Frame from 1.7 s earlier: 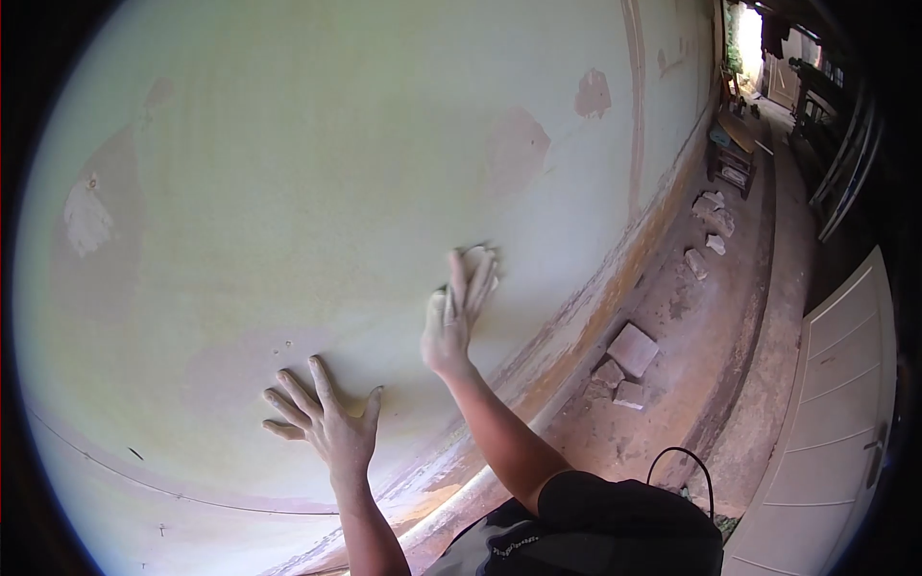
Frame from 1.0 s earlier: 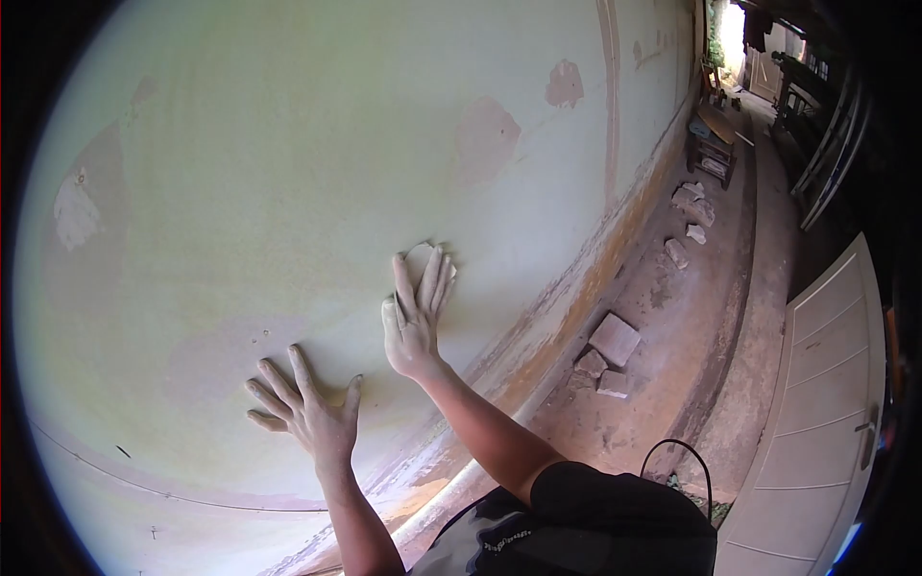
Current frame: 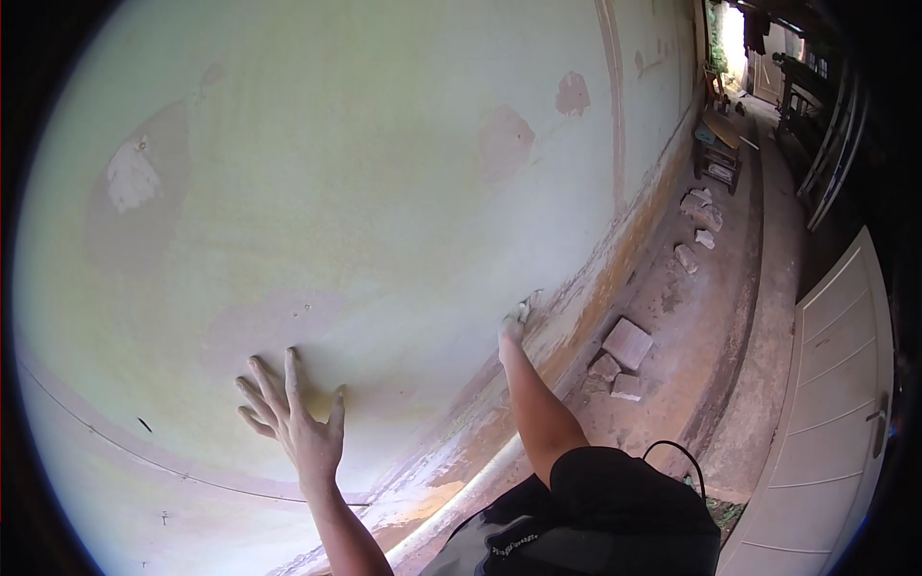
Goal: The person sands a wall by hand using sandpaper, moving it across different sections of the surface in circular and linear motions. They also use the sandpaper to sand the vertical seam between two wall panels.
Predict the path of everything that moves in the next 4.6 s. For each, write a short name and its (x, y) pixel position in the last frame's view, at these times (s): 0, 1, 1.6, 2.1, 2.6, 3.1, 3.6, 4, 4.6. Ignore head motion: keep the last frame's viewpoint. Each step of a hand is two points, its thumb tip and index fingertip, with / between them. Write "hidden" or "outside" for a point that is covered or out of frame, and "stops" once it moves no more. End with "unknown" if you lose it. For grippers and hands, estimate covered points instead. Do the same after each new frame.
dusty piece of sandpaper: (526, 308) (345, 349) (324, 323) (359, 276) (430, 267) (456, 322) (454, 333) (475, 264) (506, 293)
left hand: (334, 398)/(285, 355) (280, 439)/(243, 403) (288, 442)/(257, 409) (284, 465)/(251, 423) (283, 447)/(245, 417) (288, 429)/(248, 403) (312, 423)/(294, 390) (312, 422)/(296, 391) (304, 417)/(298, 394)
right hand: (518, 299)/(529, 284) (315, 365)/(342, 328) (313, 345)/(334, 301) (318, 294)/(344, 237) (395, 271)/(424, 232) (437, 327)/(457, 293) (430, 343)/(456, 312) (448, 254)/(482, 231) (498, 277)/(516, 258)

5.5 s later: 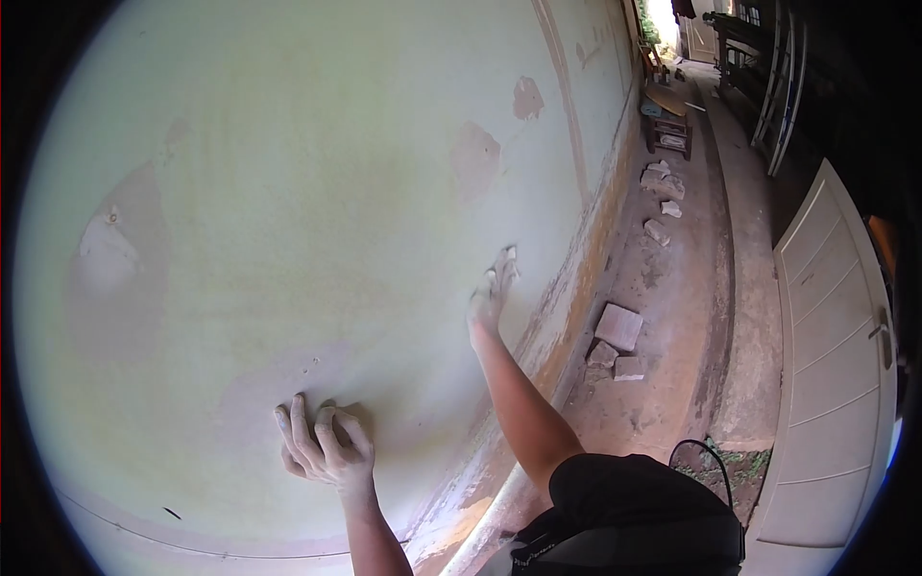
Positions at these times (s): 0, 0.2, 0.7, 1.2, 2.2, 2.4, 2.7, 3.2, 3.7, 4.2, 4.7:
dusty piece of sandpaper: (504, 269) (403, 158) (512, 299) (498, 261) (498, 269) (424, 180) (511, 291) (405, 146) (497, 261) (505, 273) (425, 172)
left hand: (328, 416)/(326, 410) (337, 386)/(330, 377) (318, 375)/(308, 369) (317, 381)/(316, 379) (318, 378)/(316, 376) (319, 382)/(318, 378) (320, 380)/(317, 376) (322, 382)/(319, 379) (323, 380)/(320, 376) (328, 379)/(322, 376) (334, 386)/(324, 376)
right hand: (490, 270)/(503, 251) (363, 201)/(368, 150) (503, 299)/(512, 283) (479, 269)/(494, 242) (490, 276)/(498, 257) (412, 209)/(416, 176) (506, 304)/(511, 284) (388, 186)/(394, 146) (491, 266)/(493, 251) (494, 293)/(501, 267) (390, 192)/(401, 165)

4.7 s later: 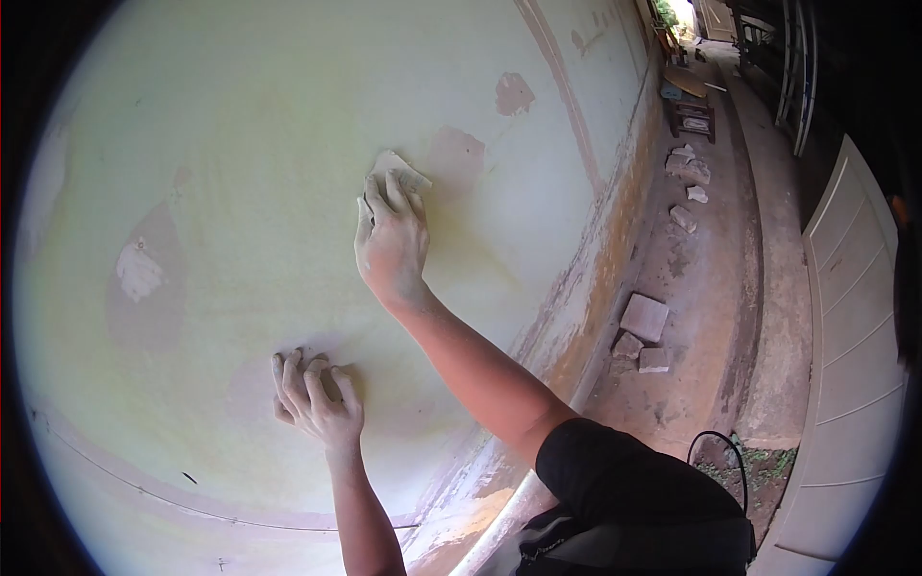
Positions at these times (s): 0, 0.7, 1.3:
dusty piece of sandpaper: (396, 181) (392, 167) (402, 159)
left hand: (328, 372)/(320, 363) (293, 366)/(280, 364) (294, 371)/(288, 369)
right hand: (366, 203)/(375, 178) (384, 200)/(384, 175) (387, 187)/(385, 156)

